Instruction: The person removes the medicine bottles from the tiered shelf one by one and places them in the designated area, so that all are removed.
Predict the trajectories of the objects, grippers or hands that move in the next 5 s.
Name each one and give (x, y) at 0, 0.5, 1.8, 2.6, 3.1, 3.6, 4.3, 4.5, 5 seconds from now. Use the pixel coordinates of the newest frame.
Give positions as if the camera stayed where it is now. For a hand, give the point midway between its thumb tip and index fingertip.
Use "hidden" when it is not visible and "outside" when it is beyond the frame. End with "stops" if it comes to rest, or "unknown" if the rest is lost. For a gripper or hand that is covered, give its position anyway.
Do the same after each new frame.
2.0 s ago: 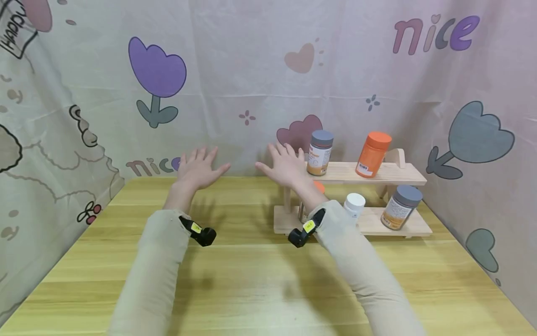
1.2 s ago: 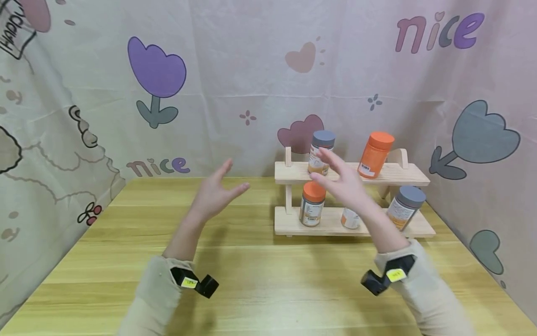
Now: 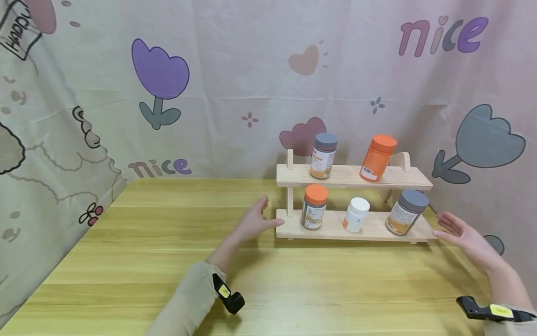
two-tier wooden shelf: (356, 200) (356, 200) (337, 201) (307, 202) (286, 201) (269, 202) (246, 204) (241, 204) (235, 202)
orange medicine bottle: (378, 158) (378, 158) (360, 159) (329, 158) (309, 158) (292, 159) (269, 160) (263, 159) (256, 159)
gray-lidded medicine bottle: (323, 156) (323, 156) (305, 156) (273, 156) (254, 157) (237, 158) (213, 158) (207, 159) (201, 158)
gray-lidded medicine bottle: (407, 213) (407, 213) (388, 213) (356, 212) (336, 211) (318, 213) (295, 214) (289, 214) (282, 213)
small white medicine bottle: (356, 215) (356, 215) (337, 215) (307, 216) (286, 216) (269, 217) (245, 218) (240, 219) (233, 218)
orange-lidded medicine jar: (314, 207) (314, 207) (295, 207) (263, 208) (243, 209) (225, 211) (200, 212) (195, 212) (188, 212)
left hand: (270, 209) (278, 220) (259, 222) (228, 224) (208, 226) (190, 228) (167, 228) (161, 229) (157, 227)
right hand: (440, 222) (422, 227) (406, 229) (378, 229) (359, 228) (343, 229) (322, 229) (316, 229) (311, 229)

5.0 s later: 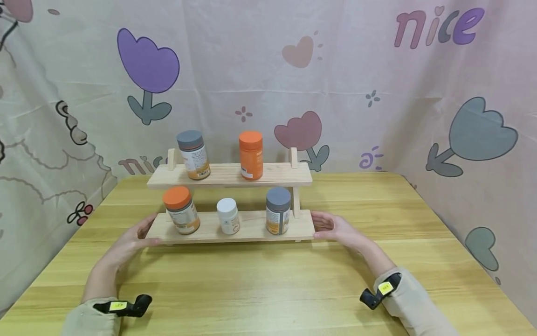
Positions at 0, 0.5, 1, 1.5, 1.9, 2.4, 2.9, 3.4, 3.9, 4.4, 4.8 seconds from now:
orange medicine bottle: (251, 155) (251, 155) (251, 155) (251, 155) (252, 156) (252, 156) (263, 151) (296, 144) (335, 155) (340, 182) (336, 188)
right hand: (307, 225) (328, 190) (296, 163) (264, 145) (246, 148) (245, 149) (256, 145) (291, 136) (332, 150) (338, 178) (335, 185)

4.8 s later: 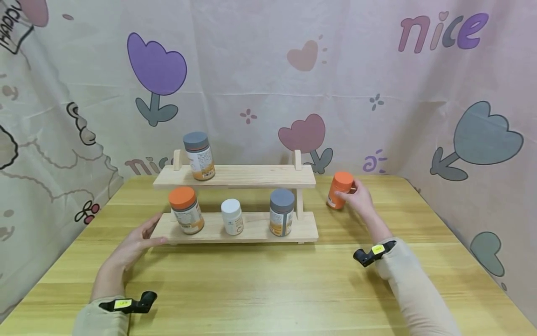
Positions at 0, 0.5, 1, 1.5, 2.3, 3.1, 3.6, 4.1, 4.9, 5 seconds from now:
right hand: (338, 187) (338, 188) (341, 189) (349, 180) (330, 147) (255, 134) (215, 142) (197, 150) (195, 157) (195, 157)

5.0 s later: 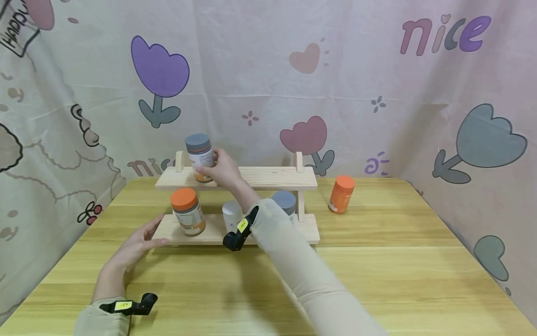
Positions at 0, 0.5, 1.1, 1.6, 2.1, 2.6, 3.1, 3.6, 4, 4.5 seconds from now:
gray-lidded medicine bottle: (201, 158) (201, 158) (201, 158) (201, 160) (210, 156) (221, 157) (243, 157) (279, 158) (309, 162) (338, 169)
right hand: (196, 159) (195, 156) (192, 157) (192, 158) (201, 155) (213, 155) (238, 156) (274, 158) (304, 161) (335, 169)

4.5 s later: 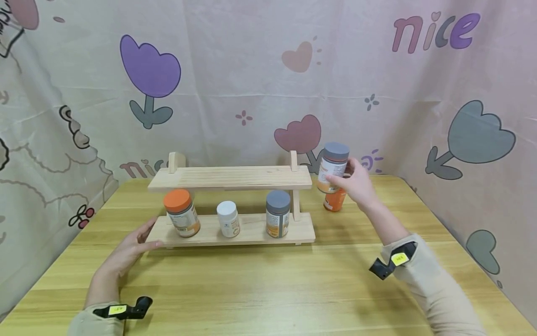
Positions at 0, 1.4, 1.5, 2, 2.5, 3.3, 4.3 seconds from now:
gray-lidded medicine bottle: (332, 168) (373, 190) (372, 192) (368, 195) stops
right hand: (329, 167) (373, 189) (372, 191) (366, 195) (367, 195) (380, 184) (316, 186)

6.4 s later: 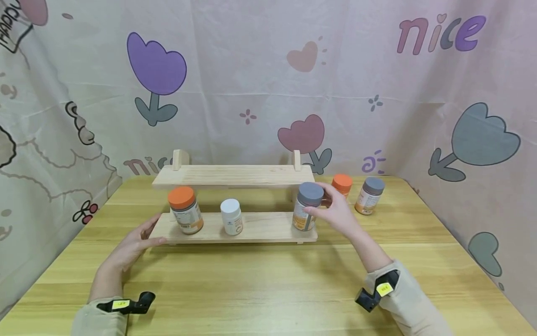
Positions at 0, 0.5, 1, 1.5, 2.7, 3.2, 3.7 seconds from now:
gray-lidded medicine bottle: (307, 206) (335, 204) (346, 212) (346, 218) stops
right hand: (303, 197) (333, 196) (345, 203) (345, 211) (350, 207) (347, 192) (312, 185)

